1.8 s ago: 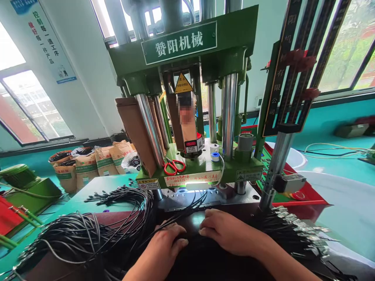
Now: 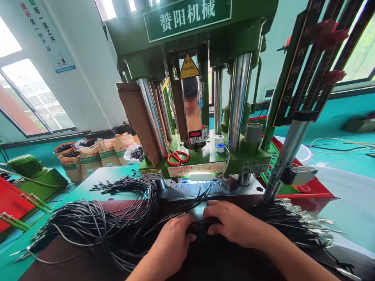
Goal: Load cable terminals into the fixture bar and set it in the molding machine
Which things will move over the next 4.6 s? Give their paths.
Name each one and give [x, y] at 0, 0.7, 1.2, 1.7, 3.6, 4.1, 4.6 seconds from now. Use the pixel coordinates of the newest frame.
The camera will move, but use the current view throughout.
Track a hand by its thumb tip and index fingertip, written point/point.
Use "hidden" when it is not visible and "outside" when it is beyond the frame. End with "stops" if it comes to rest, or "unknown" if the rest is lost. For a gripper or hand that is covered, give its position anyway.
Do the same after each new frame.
bunch of black cables with metal terminals: hidden hidden hidden hidden [251, 279] [238, 274] [226, 269]
large bundle of black cables with metal terminals: [252, 220] [257, 221] [261, 222] [262, 222] [258, 229] stops
left hand: [191, 238]/[197, 232] [193, 237]/[198, 229] [191, 259]/[190, 236] [191, 244]/[191, 241] unknown
right hand: [211, 232]/[206, 225] [210, 225]/[205, 223] [212, 245]/[212, 233] [211, 244]/[213, 234] [269, 269]/[232, 246] [216, 201]/[215, 201] [282, 252]/[265, 238]

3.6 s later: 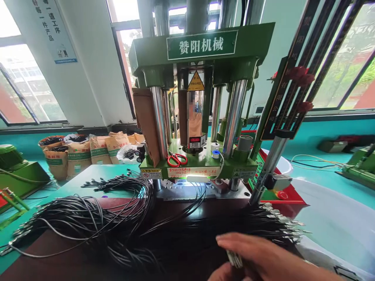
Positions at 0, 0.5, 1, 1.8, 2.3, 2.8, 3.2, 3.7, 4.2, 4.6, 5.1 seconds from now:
metal fixture bar: hidden hidden [257, 238] [233, 231] [233, 233] [236, 236] [232, 236] [233, 237] [232, 239] [242, 239] [237, 243]
bunch of black cables with metal terminals: [236, 265] [225, 262] [215, 259] [224, 260] [223, 262] [221, 257] [221, 258] [221, 258] [221, 257] [221, 254] [225, 261]
right hand: [250, 257]/[222, 239] [209, 201]/[207, 201] [261, 244]/[249, 234] [244, 236]/[230, 226] [240, 241]/[229, 228] [245, 238]/[231, 230] [243, 240]/[229, 231] [243, 240]/[228, 232] [243, 245]/[229, 232] [253, 246]/[239, 235] [249, 250]/[232, 237]

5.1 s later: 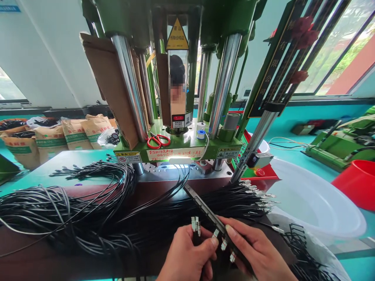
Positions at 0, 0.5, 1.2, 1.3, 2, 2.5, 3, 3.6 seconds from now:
metal fixture bar: [215, 222] [213, 226] [217, 227] [216, 227] [218, 224] [213, 228] stops
bunch of black cables with metal terminals: [202, 240] [204, 243] [207, 246] [207, 247] [210, 247] [210, 251] stops
left hand: [220, 236]/[212, 243] [220, 238]/[211, 242] [213, 233]/[207, 242] [213, 233]/[207, 242] [202, 226]/[199, 228] [205, 226]/[200, 240] [202, 227]/[197, 232] [194, 226]/[195, 238]
right hand: [226, 228]/[211, 216] [225, 231]/[210, 218] [229, 234]/[214, 221] [229, 235]/[213, 222] [232, 233]/[216, 221] [229, 236]/[213, 223] [229, 237]/[212, 226] [226, 237]/[211, 227]

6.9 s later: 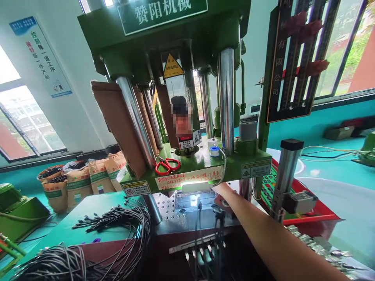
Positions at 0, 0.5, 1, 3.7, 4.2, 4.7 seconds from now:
metal fixture bar: hidden [191, 215] [191, 227] hidden hidden hidden
bunch of black cables with metal terminals: [206, 264] [206, 264] [206, 264] [188, 230] [192, 230] [191, 228]

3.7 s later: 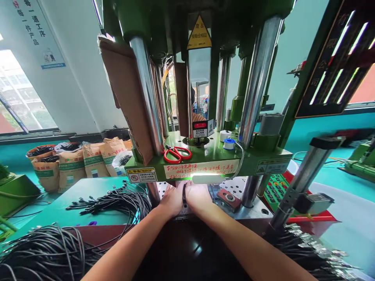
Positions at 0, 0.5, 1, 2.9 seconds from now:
bunch of black cables with metal terminals: [187, 219] [192, 219] [191, 217] [202, 207]
left hand: [183, 196]/[187, 184] [186, 195]/[192, 183] [184, 198]/[190, 182] [191, 193]/[192, 183]

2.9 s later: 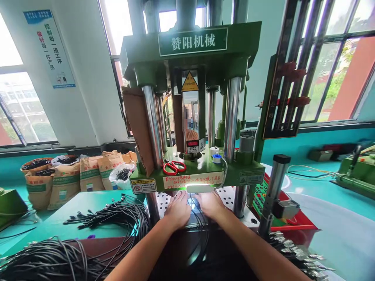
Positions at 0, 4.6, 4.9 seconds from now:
bunch of black cables with metal terminals: [198, 219] [178, 243] [177, 242]
left hand: [187, 204]/[189, 195] outside outside/[184, 257]
right hand: [195, 196]/[196, 193] [192, 250]/[189, 244] [197, 268]/[185, 250]

